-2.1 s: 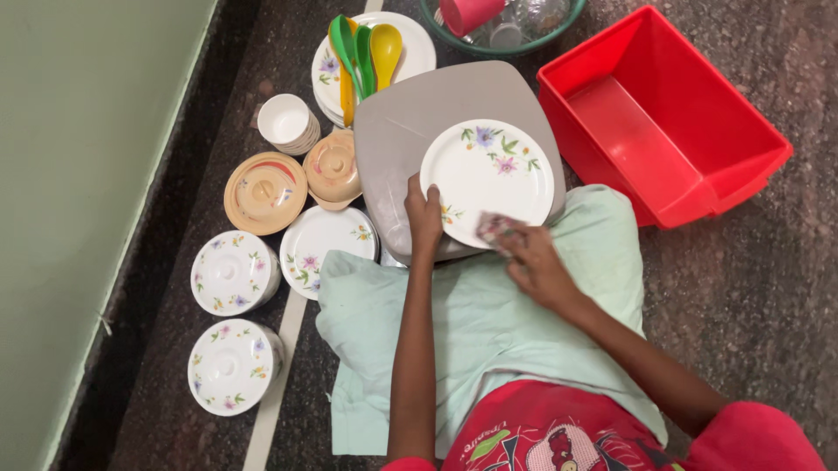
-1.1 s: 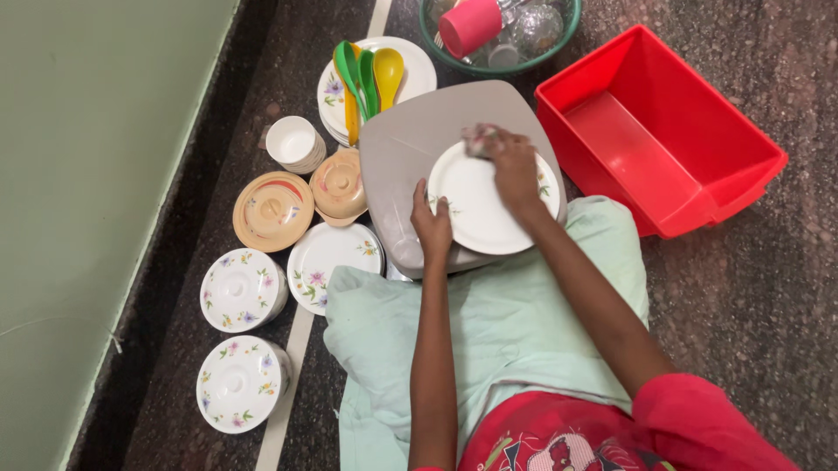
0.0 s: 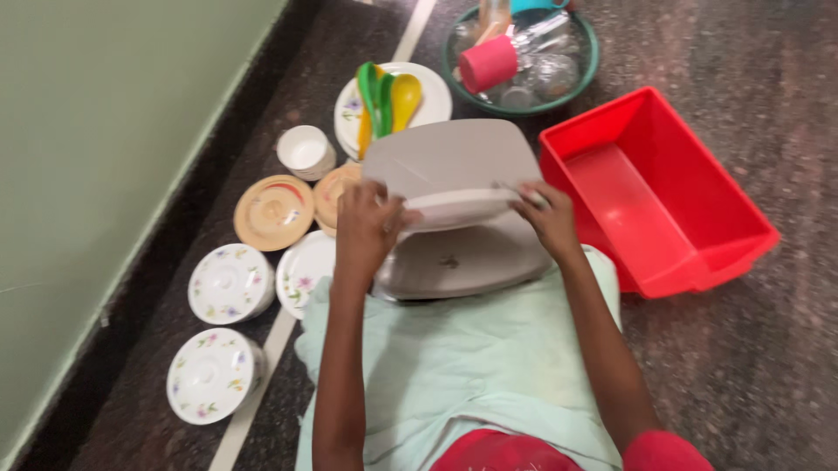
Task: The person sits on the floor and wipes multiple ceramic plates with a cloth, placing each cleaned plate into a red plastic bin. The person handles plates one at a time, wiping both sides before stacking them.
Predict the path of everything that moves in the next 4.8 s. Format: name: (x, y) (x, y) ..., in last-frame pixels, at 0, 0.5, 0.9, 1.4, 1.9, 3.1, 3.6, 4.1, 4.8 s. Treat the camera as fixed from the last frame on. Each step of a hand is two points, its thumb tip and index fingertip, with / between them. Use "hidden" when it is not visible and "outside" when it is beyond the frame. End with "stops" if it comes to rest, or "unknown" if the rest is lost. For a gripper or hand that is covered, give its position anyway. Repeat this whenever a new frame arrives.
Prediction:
white floral plate: (456, 208) (438, 209) (447, 204) (451, 198) stops
small checked cloth: (521, 195) (501, 157) (473, 183) (466, 182) (464, 201) (455, 197) (434, 187) (462, 172) (445, 171)
left hand: (413, 213)/(403, 202) (385, 191)/(392, 200) (408, 200)/(399, 192) (446, 197)/(443, 194) (468, 233)/(461, 217) (433, 213)/(410, 184) (447, 254)/(413, 218) (457, 266)/(419, 219) (470, 345)/(462, 276)
right hand: (515, 203)/(519, 191) (516, 161)/(507, 156) (482, 189)/(469, 167) (490, 189)/(492, 172) (490, 207)/(493, 193) (445, 239)/(450, 203) (437, 213)/(436, 187) (460, 186)/(466, 164) (446, 188)/(453, 163)

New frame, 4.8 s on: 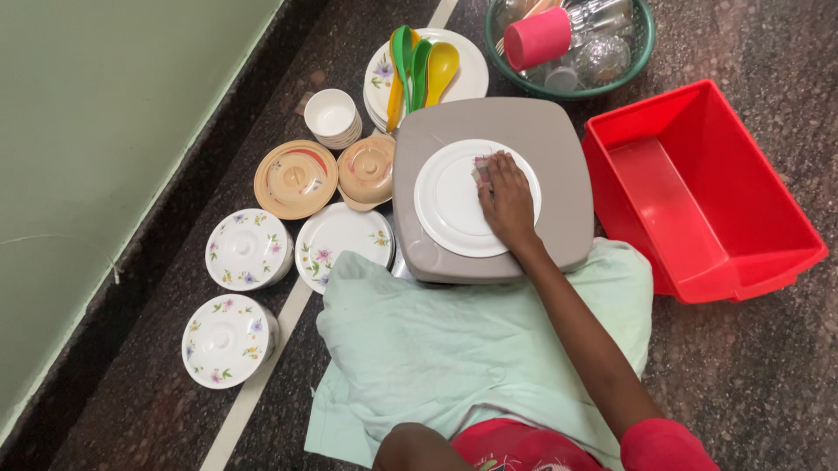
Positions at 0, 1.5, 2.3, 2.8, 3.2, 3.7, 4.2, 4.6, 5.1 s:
small checked cloth: (483, 167) (496, 174) (494, 173) (493, 172) (495, 176) (493, 179) (487, 181) (457, 193) hidden
left hand: (516, 378)/(512, 303) (446, 233)/(422, 206) (461, 214)/(446, 202) (494, 392)/(498, 389) (485, 376)/(485, 373) (507, 409)/(512, 394) (434, 203)/(419, 184) (429, 215)/(426, 188) (426, 216)/(421, 187)

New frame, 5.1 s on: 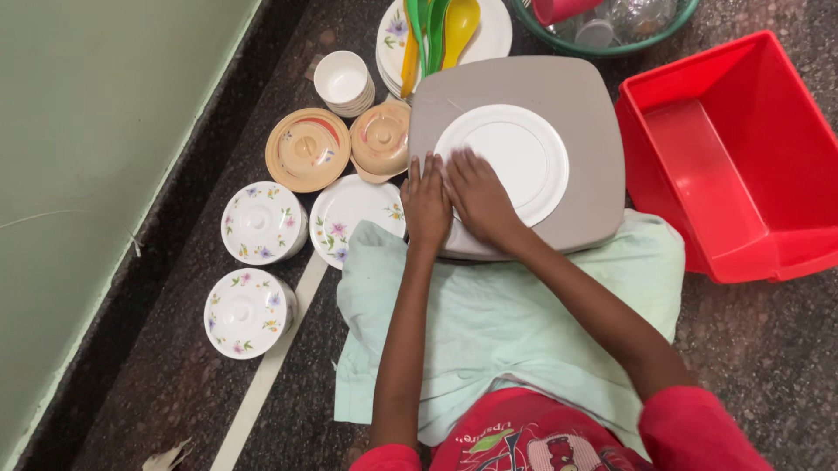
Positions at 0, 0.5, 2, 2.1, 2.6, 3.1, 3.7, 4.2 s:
small checked cloth: hidden hidden (488, 161) (506, 135) (502, 167) (468, 167) (483, 159) (457, 146)
right hand: (459, 191)/(458, 167) (463, 147)/(473, 130) (496, 175)/(493, 151) (510, 154)/(511, 129) (515, 178)/(510, 157) (485, 178)/(478, 162) (496, 168)/(491, 147) (474, 161)/(463, 143)

